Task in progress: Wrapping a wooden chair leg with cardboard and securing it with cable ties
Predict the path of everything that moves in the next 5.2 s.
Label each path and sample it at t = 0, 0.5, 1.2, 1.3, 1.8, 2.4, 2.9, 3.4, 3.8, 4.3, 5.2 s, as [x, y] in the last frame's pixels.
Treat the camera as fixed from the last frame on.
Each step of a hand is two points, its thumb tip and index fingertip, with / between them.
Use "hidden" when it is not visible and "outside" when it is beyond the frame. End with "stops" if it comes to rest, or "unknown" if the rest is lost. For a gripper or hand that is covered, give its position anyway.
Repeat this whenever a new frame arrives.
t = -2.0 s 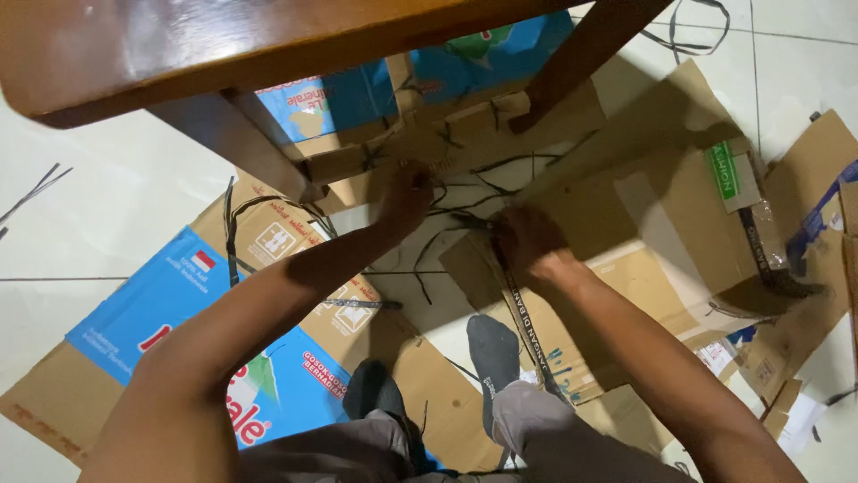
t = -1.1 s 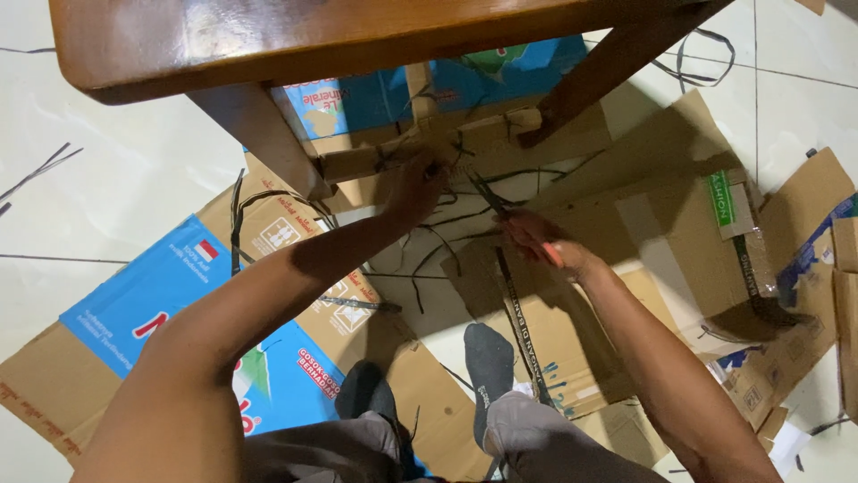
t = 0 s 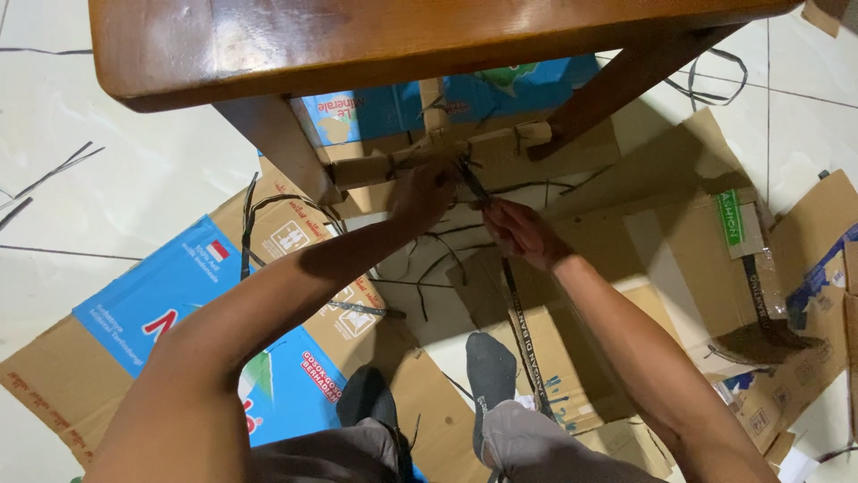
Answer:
orange-handled scissors: [485, 199] [488, 211] [498, 273] stops
wooden chair: [416, 48] [416, 48] [416, 48] [416, 48] [416, 48] [416, 48] [416, 48] [416, 48] [456, 16] outside outside
black plastic tie: [450, 182] [456, 207] [449, 225] [442, 228] [443, 222] [369, 268] [417, 224] [476, 203] [574, 138] [606, 71] [422, 99]
left hand: [459, 178]/[457, 186] [455, 206]/[460, 195] [456, 218]/[446, 198] [453, 222]/[445, 198] [359, 268]/[348, 257] [253, 259]/[254, 247] [255, 250]/[256, 237] [308, 165]/[255, 111] [308, 168]/[275, 119] [343, 148]/[329, 119] [344, 162]/[349, 114]
right hand: [499, 221]/[478, 214] [491, 221]/[486, 229] [468, 251]/[461, 219] [441, 238]/[443, 215] [455, 232]/[457, 232] [375, 287]/[362, 265] [407, 228]/[413, 231] [475, 176]/[463, 190] [563, 118]/[582, 110] [589, 57]/[627, 54] [412, 94]/[429, 113]

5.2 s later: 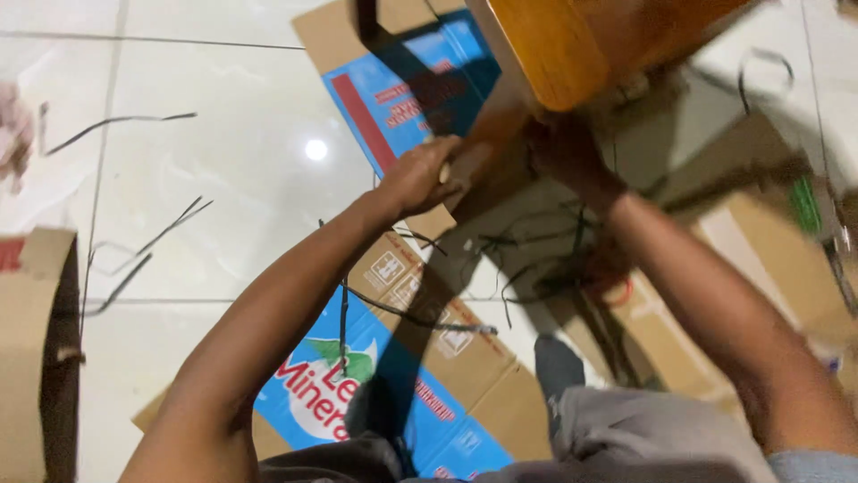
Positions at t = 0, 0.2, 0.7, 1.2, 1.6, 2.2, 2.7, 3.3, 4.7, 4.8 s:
wooden chair: [563, 54] [537, 104] [607, 83] stops
creased cardboard wrapping piece: hidden hidden hidden outside outside outside outside [717, 294] [510, 141] [510, 140]
black plastic tie: [539, 123] [558, 143] [749, 304] [741, 384] [729, 383] outside outside [730, 382] [550, 174] [552, 177]
flattened taped box with green label: [731, 268] [731, 268] [731, 268] [731, 268] [731, 268] [715, 298] [728, 306] stops
left hand: [460, 186]/[463, 143] [438, 226]/[417, 220] [562, 280]/[557, 270] [587, 285]/[580, 279] [659, 352]/[661, 343] [756, 429]/[772, 407] [767, 430]/[779, 422] [714, 330]/[719, 304] [532, 171]/[506, 121] [527, 172]/[502, 123]
right hand: [528, 120]/[546, 135] [545, 149]/[560, 145] [779, 248]/[791, 260] [729, 417]/[737, 408] [738, 411]/[762, 403] outside outside [718, 384]/[721, 375] [520, 172]/[536, 166] [527, 172]/[533, 176]

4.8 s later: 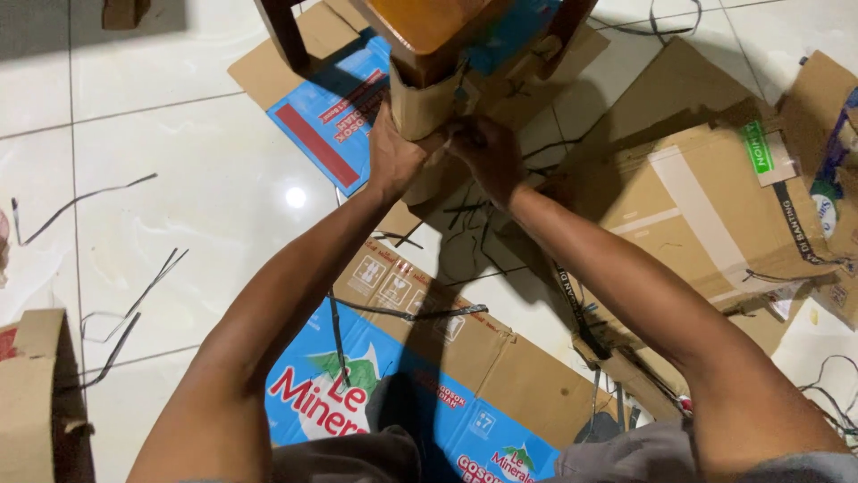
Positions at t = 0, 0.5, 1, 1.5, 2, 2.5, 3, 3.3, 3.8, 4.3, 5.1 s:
creased cardboard wrapping piece: [426, 114] [423, 119] [420, 119] [419, 112] [421, 112] [437, 116] [444, 123] stops
black plastic tie: [466, 134] [526, 68] [464, 124] hidden hidden hidden hidden hidden hidden hidden hidden
left hand: [442, 135]/[408, 97] [450, 126]/[405, 86] [432, 132]/[412, 108] [415, 133]/[367, 73] [410, 121]/[413, 109] [419, 124]/[429, 104] [414, 117]/[428, 96] [412, 117]/[426, 100] [419, 119]/[433, 107] [426, 131]/[438, 124] [432, 141]/[441, 139]
right hand: [441, 134]/[452, 139] [578, 103]/[574, 102] [429, 115]/[464, 98] [377, 119]/[433, 72] [383, 125]/[408, 84] [413, 127]/[430, 91] [417, 126]/[434, 100] [419, 127]/[436, 111] [414, 128]/[425, 97] [422, 140]/[432, 107] [415, 128]/[434, 88]

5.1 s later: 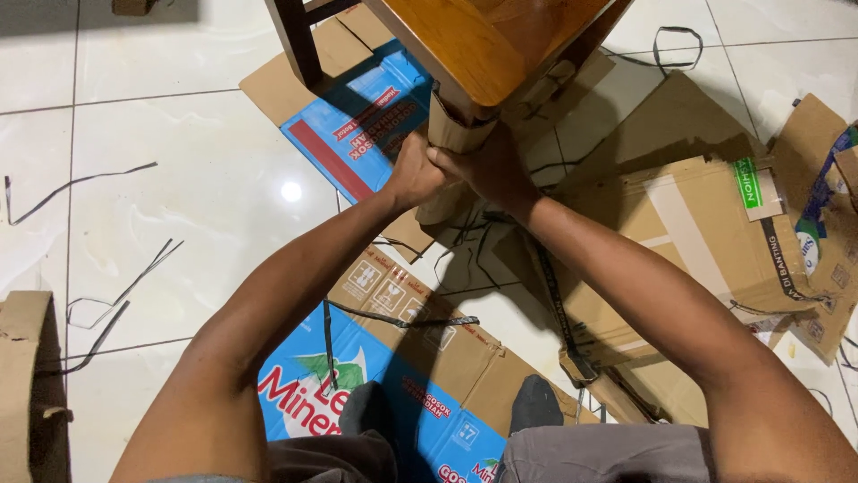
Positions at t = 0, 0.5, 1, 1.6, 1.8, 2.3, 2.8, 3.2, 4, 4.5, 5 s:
creased cardboard wrapping piece: [456, 140] [454, 137] [455, 139] [455, 144] [454, 144] [454, 145] [455, 146] [455, 158] [457, 156] [461, 143] [460, 146]
black plastic tie: hidden hidden hidden hidden hidden hidden hidden [409, 141] [419, 140] [435, 141] [448, 154]
left hand: [441, 153]/[450, 152] [445, 161]/[452, 163] [448, 167]/[452, 173] [478, 164]/[456, 108] [471, 163]/[455, 114] [472, 167]/[455, 126] [474, 163]/[457, 104] [425, 138]/[402, 99] [408, 121]/[421, 123] [440, 166]/[449, 173] [461, 173]/[459, 177]
right hand: [428, 141]/[449, 104] [431, 146]/[447, 106] [424, 145]/[445, 107] [502, 102]/[484, 112] [480, 96]/[469, 102] [475, 108]/[475, 108] [450, 164]/[445, 123] [449, 157]/[439, 122] [415, 145]/[458, 101] [443, 171]/[478, 127] [477, 182]/[498, 183]

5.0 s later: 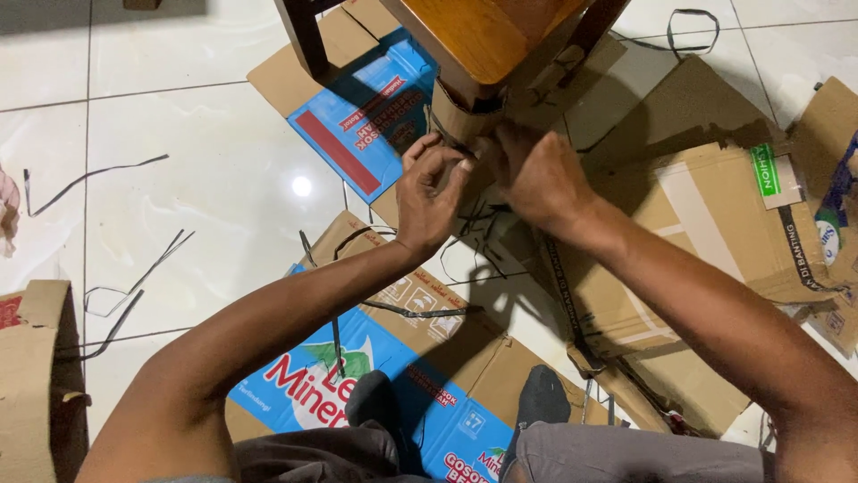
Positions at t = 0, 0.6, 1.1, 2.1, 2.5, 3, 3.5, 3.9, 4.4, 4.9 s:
black plastic tie: [453, 142] [457, 152] [469, 156] [461, 146] [465, 156] [451, 161] [457, 146] [462, 143] [470, 146] [462, 138]
left hand: [466, 161]/[464, 165] [461, 151]/[468, 155] [463, 164]/[468, 160] [470, 165]/[460, 150] [469, 168]/[471, 159] [454, 142]/[465, 170] [457, 153]/[453, 193] [457, 151]/[454, 192] [456, 150]/[452, 187] [458, 149]/[457, 185]
right hand: [483, 170]/[504, 171] [461, 200]/[463, 209] [473, 177]/[495, 188] [469, 153]/[467, 156] [497, 181]/[511, 198] [530, 102]/[518, 87] [501, 98]/[499, 84] [498, 101]/[503, 89] [512, 162]/[511, 169] [471, 140]/[490, 183]

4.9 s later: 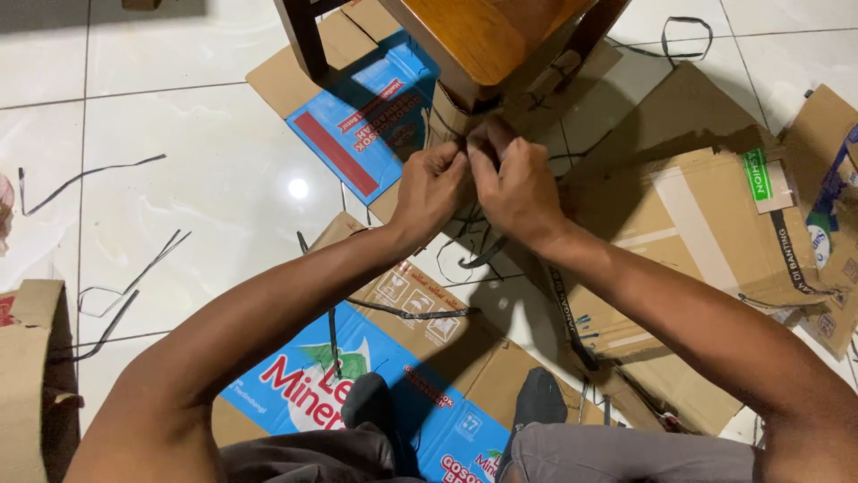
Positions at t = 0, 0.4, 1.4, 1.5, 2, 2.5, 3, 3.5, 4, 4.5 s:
left hand: [459, 150]/[457, 186] [458, 147]/[469, 168] [468, 172]/[472, 177] [474, 170]/[473, 176] [463, 159]/[468, 168] [460, 145]/[465, 156] [460, 149]/[459, 162] [457, 145]/[458, 164] stops
right hand: [471, 141]/[490, 184] [468, 203]/[467, 204] [455, 144]/[486, 170] [458, 145]/[480, 171] [479, 165]/[530, 197] [485, 177]/[503, 180] [456, 151]/[472, 151] [468, 140]/[484, 145] [461, 130]/[475, 134] [487, 152]/[498, 148]

